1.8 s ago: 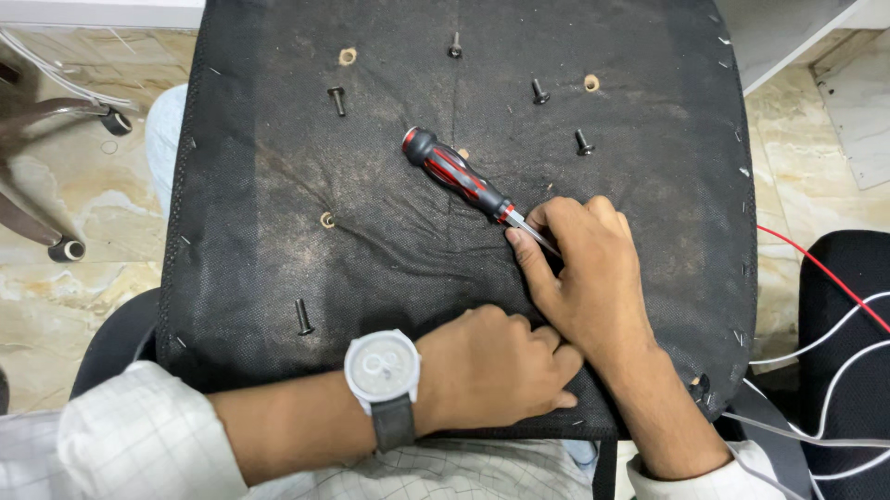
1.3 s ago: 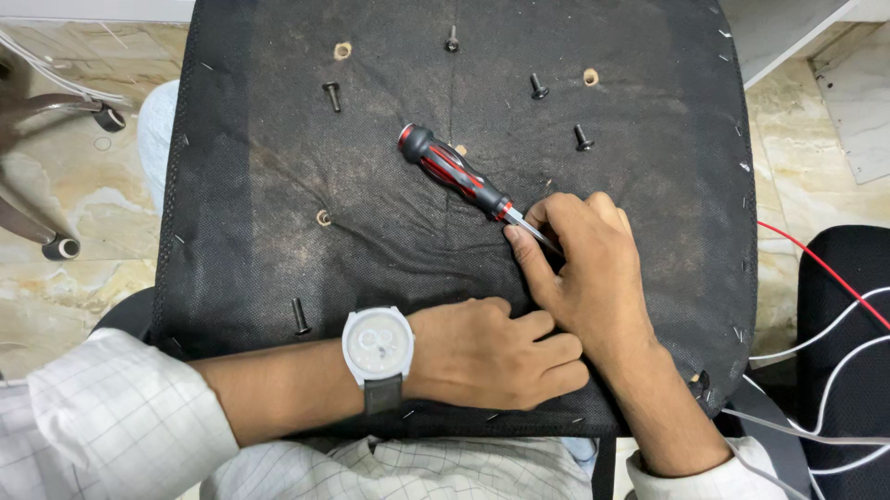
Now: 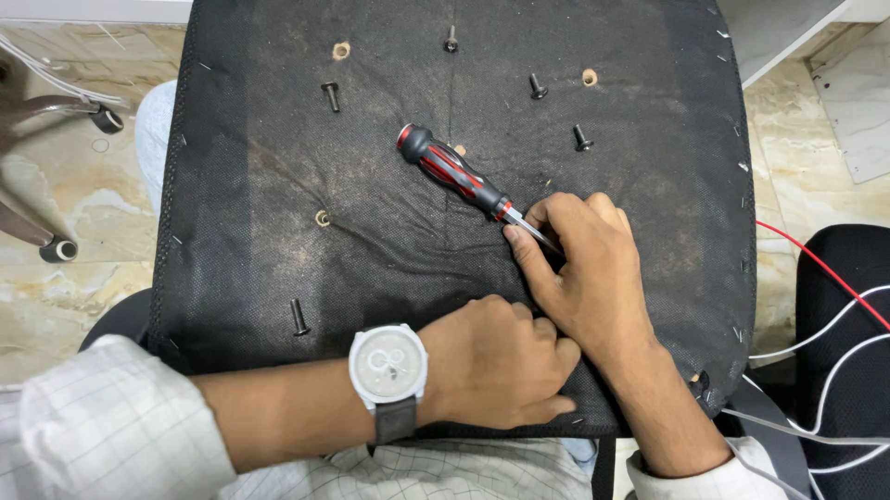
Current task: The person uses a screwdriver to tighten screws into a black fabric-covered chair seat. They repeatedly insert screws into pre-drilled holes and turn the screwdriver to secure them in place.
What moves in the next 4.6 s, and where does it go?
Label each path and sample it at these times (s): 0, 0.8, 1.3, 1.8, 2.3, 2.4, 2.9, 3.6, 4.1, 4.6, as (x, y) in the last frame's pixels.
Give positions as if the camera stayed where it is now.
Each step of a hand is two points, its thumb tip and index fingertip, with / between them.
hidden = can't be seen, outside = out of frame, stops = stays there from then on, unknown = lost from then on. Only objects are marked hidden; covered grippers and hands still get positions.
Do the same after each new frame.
left hand: (562, 405)/(529, 369) (564, 413)/(538, 365) (566, 387)/(542, 362) (548, 390)/(548, 366) (564, 419)/(540, 366) (548, 403)/(542, 363) (548, 401)/(544, 370) (550, 401)/(540, 374) (560, 399)/(554, 364) (551, 397)/(548, 365)

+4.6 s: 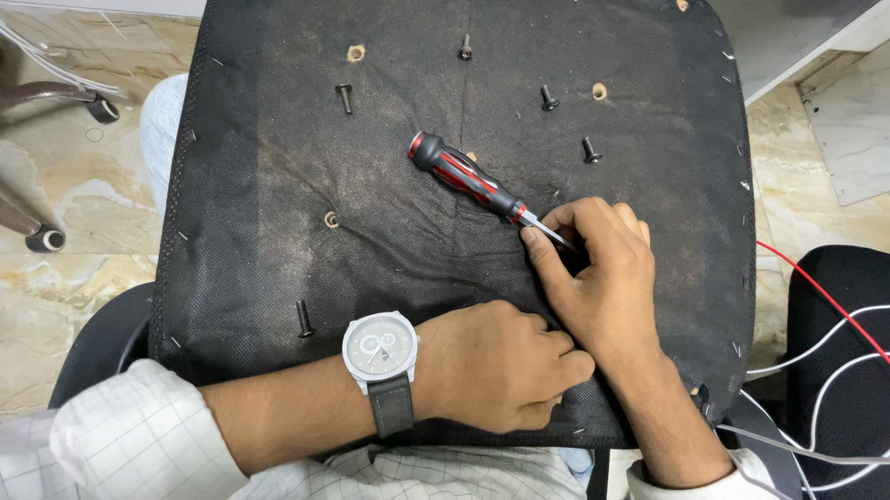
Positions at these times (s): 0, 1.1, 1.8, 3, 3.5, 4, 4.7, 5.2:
left hand: (555, 407)/(552, 375) (557, 412)/(548, 376) (572, 423)/(540, 386) (550, 412)/(534, 384) (559, 404)/(558, 378) (550, 417)/(547, 379) (569, 400)/(542, 371) (562, 408)/(539, 379)

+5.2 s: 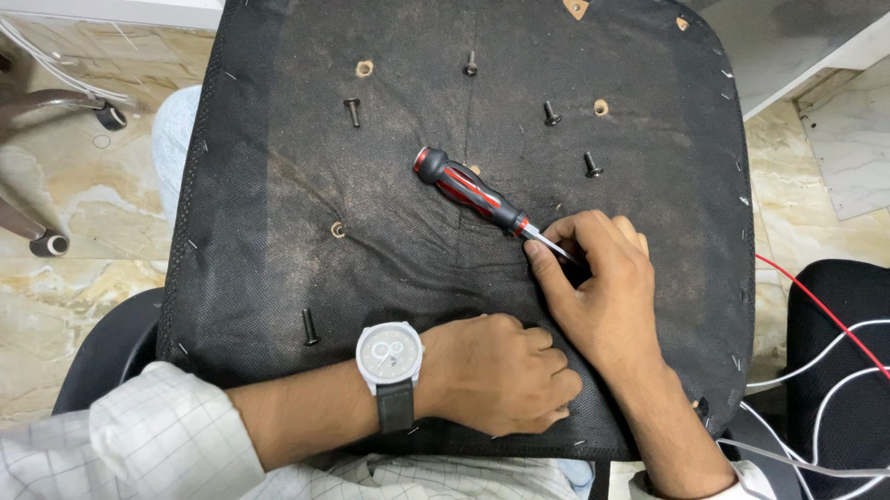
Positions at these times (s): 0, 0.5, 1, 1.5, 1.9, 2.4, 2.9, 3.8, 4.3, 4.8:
left hand: (563, 416)/(541, 388) (551, 409)/(546, 389) (561, 434)/(529, 397) (557, 405)/(555, 394) (564, 421)/(559, 381) (570, 420)/(555, 389) (552, 421)/(552, 401) (548, 421)/(556, 403) (564, 444)/(556, 391) (560, 424)/(559, 399)

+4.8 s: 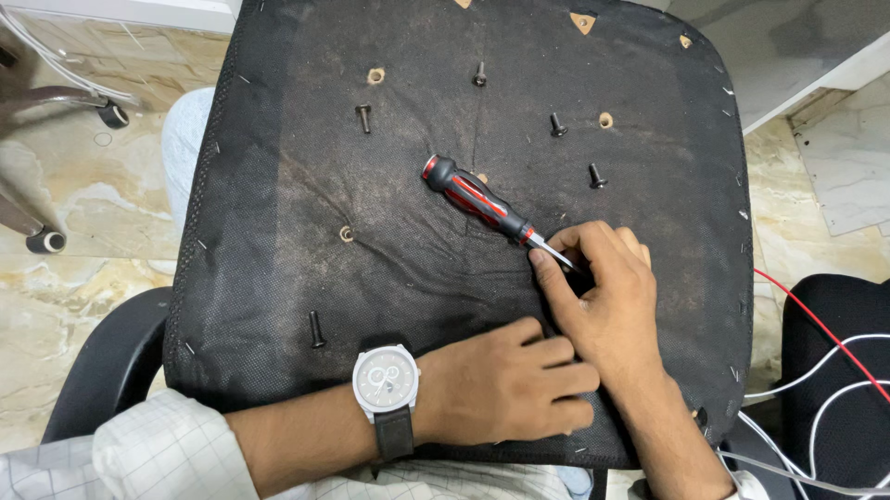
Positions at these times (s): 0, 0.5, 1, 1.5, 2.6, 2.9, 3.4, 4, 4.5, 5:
left hand: (564, 430)/(564, 406) (587, 467)/(554, 400) (560, 427)/(560, 407) (563, 427)/(561, 393) (559, 421)/(566, 402) (576, 426)/(565, 391) (570, 446)/(541, 400) (572, 426)/(556, 396) (566, 412)/(582, 403) (571, 413)/(580, 398)

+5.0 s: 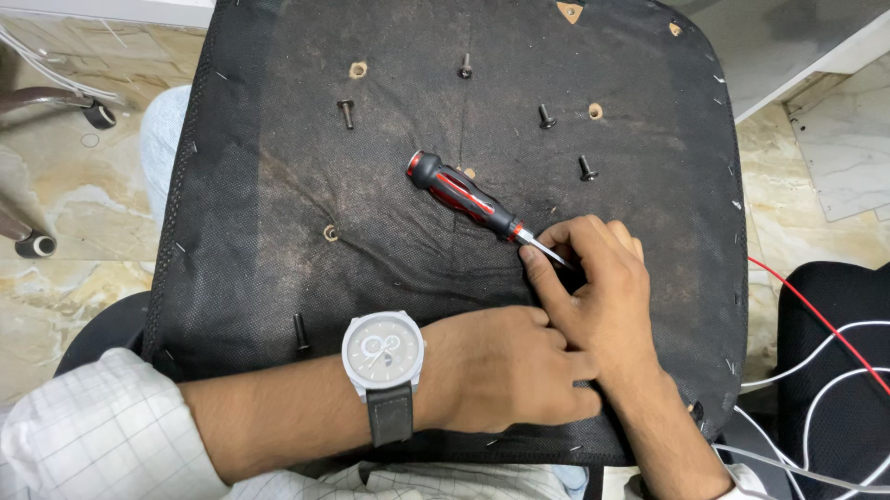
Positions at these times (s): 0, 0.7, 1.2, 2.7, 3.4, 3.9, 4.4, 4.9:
left hand: (562, 413)/(571, 397) (561, 443)/(563, 396) (549, 456)/(580, 414) (549, 412)/(551, 395) (559, 428)/(541, 403) (565, 428)/(563, 416) (564, 424)/(580, 425) (562, 426)/(576, 407)

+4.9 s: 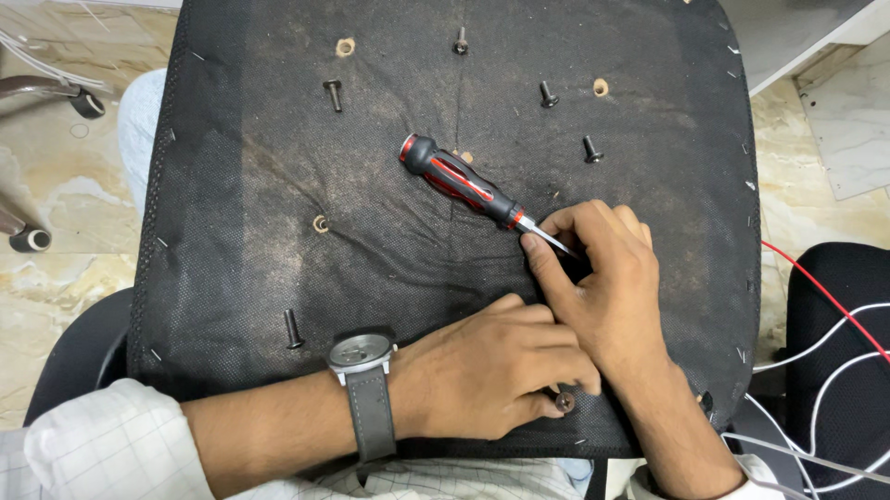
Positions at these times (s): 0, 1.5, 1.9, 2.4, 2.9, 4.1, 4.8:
red and black screwdriver: (478, 193) (479, 193) (479, 192) (528, 149) (644, 136) (594, 300) (375, 125)
dark metal screw: (563, 401) (562, 405) (559, 372) (435, 222) (398, 222) (398, 222) hidden
dark metal screw: (292, 328) (292, 328) (292, 328) hidden hidden (189, 298) (284, 197)
left hand: (562, 418)/(576, 399) (559, 411)/(550, 407) (566, 401)/(548, 369) (441, 237)/(443, 219) (364, 251)/(366, 213) (203, 314)/(192, 280) (287, 221)/(281, 188)
right hand: (526, 243)/(550, 241) (526, 242)/(549, 240) (529, 243)/(551, 240) (574, 217)/(581, 232) (557, 191)/(548, 203) (507, 222)/(500, 206) (291, 171)/(287, 186)

